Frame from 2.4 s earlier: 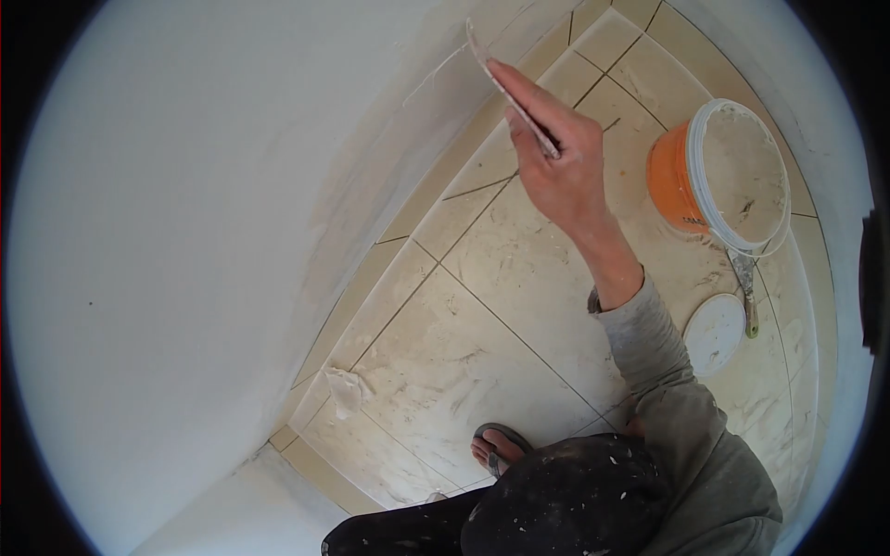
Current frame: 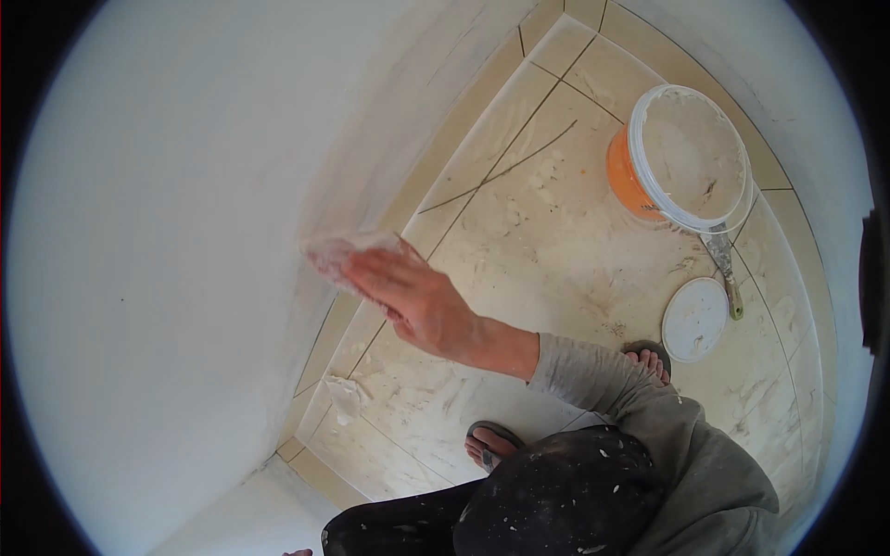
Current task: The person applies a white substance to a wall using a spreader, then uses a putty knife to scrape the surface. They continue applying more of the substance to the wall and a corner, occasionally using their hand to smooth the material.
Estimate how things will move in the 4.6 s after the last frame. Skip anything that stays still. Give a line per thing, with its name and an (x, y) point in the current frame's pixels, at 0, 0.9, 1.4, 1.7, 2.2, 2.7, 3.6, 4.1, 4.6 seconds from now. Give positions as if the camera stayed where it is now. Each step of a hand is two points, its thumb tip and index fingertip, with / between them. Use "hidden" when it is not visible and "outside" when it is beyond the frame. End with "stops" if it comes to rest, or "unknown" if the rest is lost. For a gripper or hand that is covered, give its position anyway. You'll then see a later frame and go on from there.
red plastic spreader: (359, 261) (425, 193) (380, 182) (355, 265) (401, 160) (437, 115) (527, 243) (553, 214) (550, 134)
right hand: (387, 305)/(358, 267) (441, 244)/(404, 221) (401, 225)/(382, 175) (369, 305)/(346, 263) (412, 210)/(376, 181) (452, 156)/(440, 98) (543, 245)/(532, 223) (570, 219)/(558, 196) (573, 168)/(564, 130)

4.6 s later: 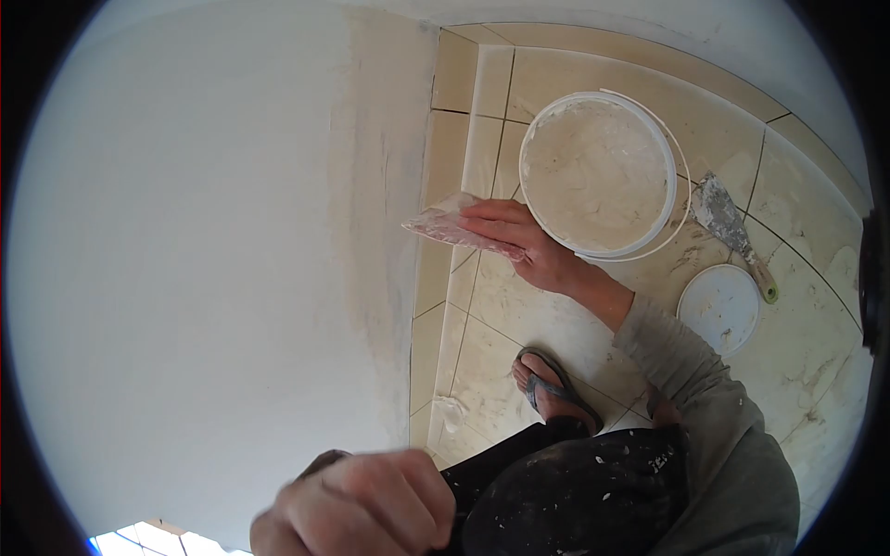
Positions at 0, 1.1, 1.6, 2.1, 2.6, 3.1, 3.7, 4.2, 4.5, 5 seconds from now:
red plastic spreader: (459, 227) (460, 108) (417, 70) (373, 42) (363, 95) (415, 38) (416, 61) (415, 152) (402, 83) (401, 66)
left hand: outside (542, 278)/(498, 241) (550, 291)/(504, 250) (527, 291)/(550, 265) (555, 300)/(536, 267) (561, 287)/(506, 249) (562, 288)/(508, 249) (551, 305)/(528, 264) (554, 287)/(510, 246) (557, 291)/(509, 251)
right hand: (498, 236)/(465, 221) (470, 108)/(475, 121) (411, 62)/(426, 79) (357, 60)/(372, 84) (376, 129)/(360, 84) (445, 53)/(420, 35) (436, 69)/(416, 53) (442, 175)/(413, 143) (421, 115)/(400, 76) (419, 100)/(400, 55)

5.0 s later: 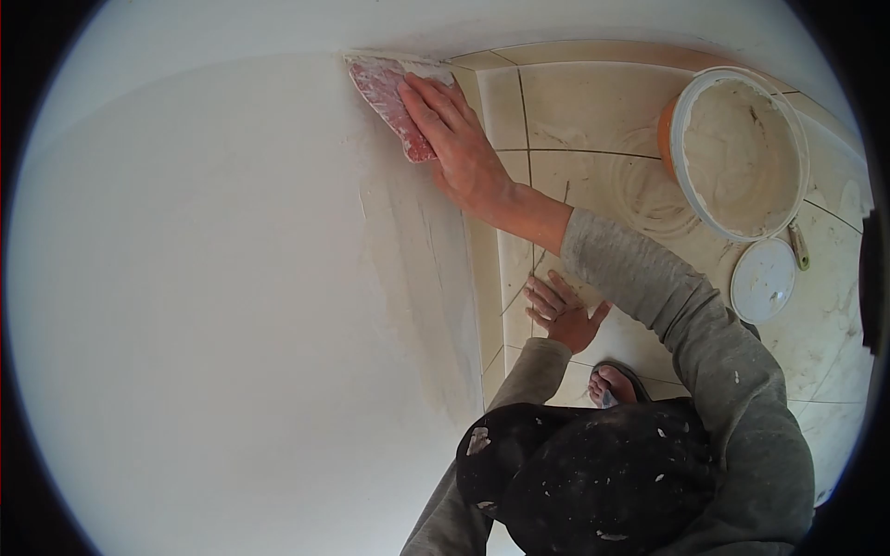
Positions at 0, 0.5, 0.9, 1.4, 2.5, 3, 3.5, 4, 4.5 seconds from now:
red plastic spreader: (403, 101) (404, 95) (406, 99) (436, 147) (454, 113) (401, 120) (457, 135) (443, 95) (445, 128)
right hand: (434, 141)/(403, 87) (444, 134)/(408, 80) (432, 141)/(400, 80) (489, 187)/(451, 127) (457, 103)/(475, 124) (401, 120)/(432, 146) (513, 168)/(474, 122) (473, 133)/(449, 84) (482, 164)/(445, 119)

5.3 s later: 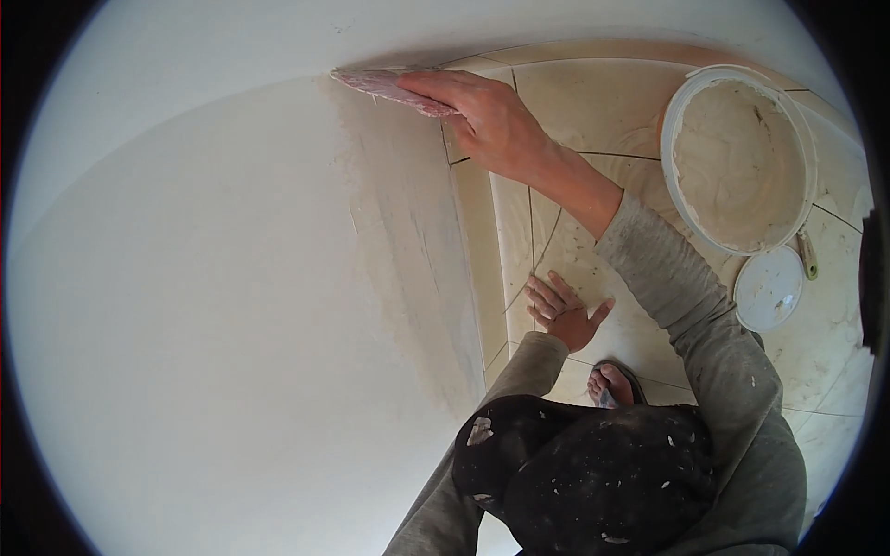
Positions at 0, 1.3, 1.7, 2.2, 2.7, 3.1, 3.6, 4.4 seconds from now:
red plastic spreader: (392, 88) (409, 119) (420, 104) (407, 121) (467, 134) (428, 114) (358, 197) (400, 83)
right hand: (462, 110)/(407, 80) (440, 162)/(398, 112) (479, 142)/(437, 94) (447, 156)/(395, 121) (491, 165)/(476, 156) (433, 126)/(433, 126) (428, 230)/(382, 184) (472, 102)/(412, 73)

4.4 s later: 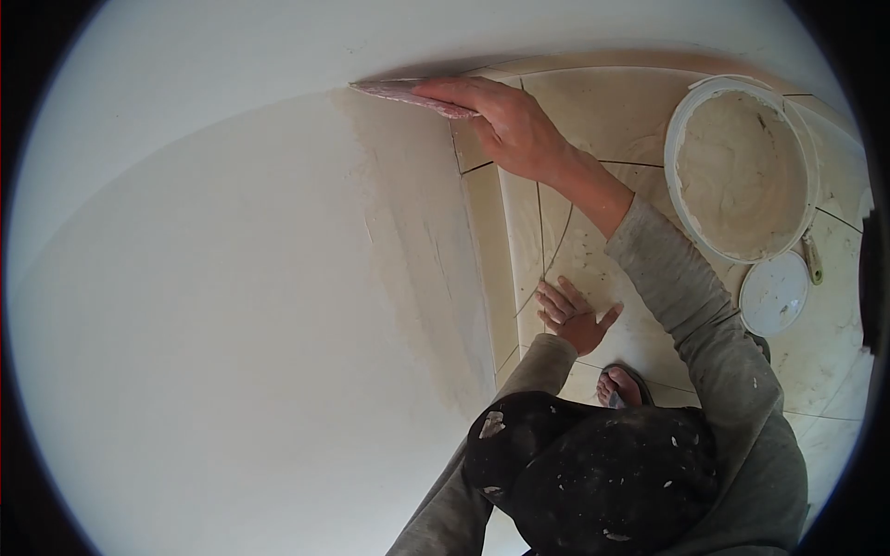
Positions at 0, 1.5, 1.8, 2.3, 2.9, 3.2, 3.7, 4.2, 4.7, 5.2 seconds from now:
red plastic spreader: (413, 96) (400, 81) (400, 90) (396, 100) (428, 166) (408, 124) (409, 136) (473, 137) (467, 137) (462, 139)
right hand: (483, 113)/(425, 86) (444, 86)/(411, 69) (431, 94)/(398, 79) (455, 110)/(404, 93) (465, 194)/(425, 173) (440, 160)/(400, 121) (452, 175)/(397, 127) (498, 168)/(476, 144) (473, 129)/(479, 142) (464, 129)/(462, 139)

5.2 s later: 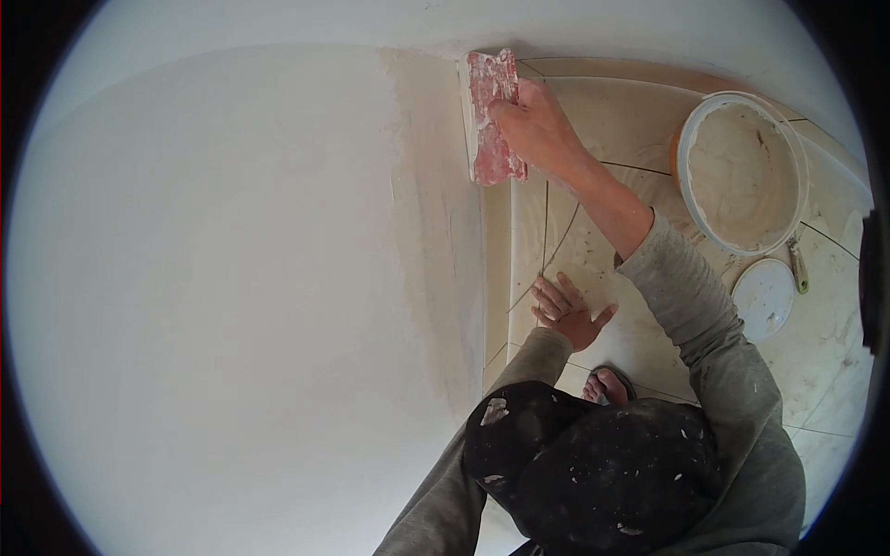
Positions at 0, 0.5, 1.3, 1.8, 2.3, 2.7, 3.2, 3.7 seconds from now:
red plastic spreader: (494, 117) (474, 116) (481, 179) (475, 103) (461, 111) (468, 102) (458, 79) (457, 71)
right hand: (497, 108)/(493, 117) (486, 105)/(487, 122) (516, 229)/(480, 185) (514, 140)/(484, 99) (482, 151)/(458, 104) (510, 138)/(484, 94) (511, 100)/(469, 71) (516, 100)/(476, 65)

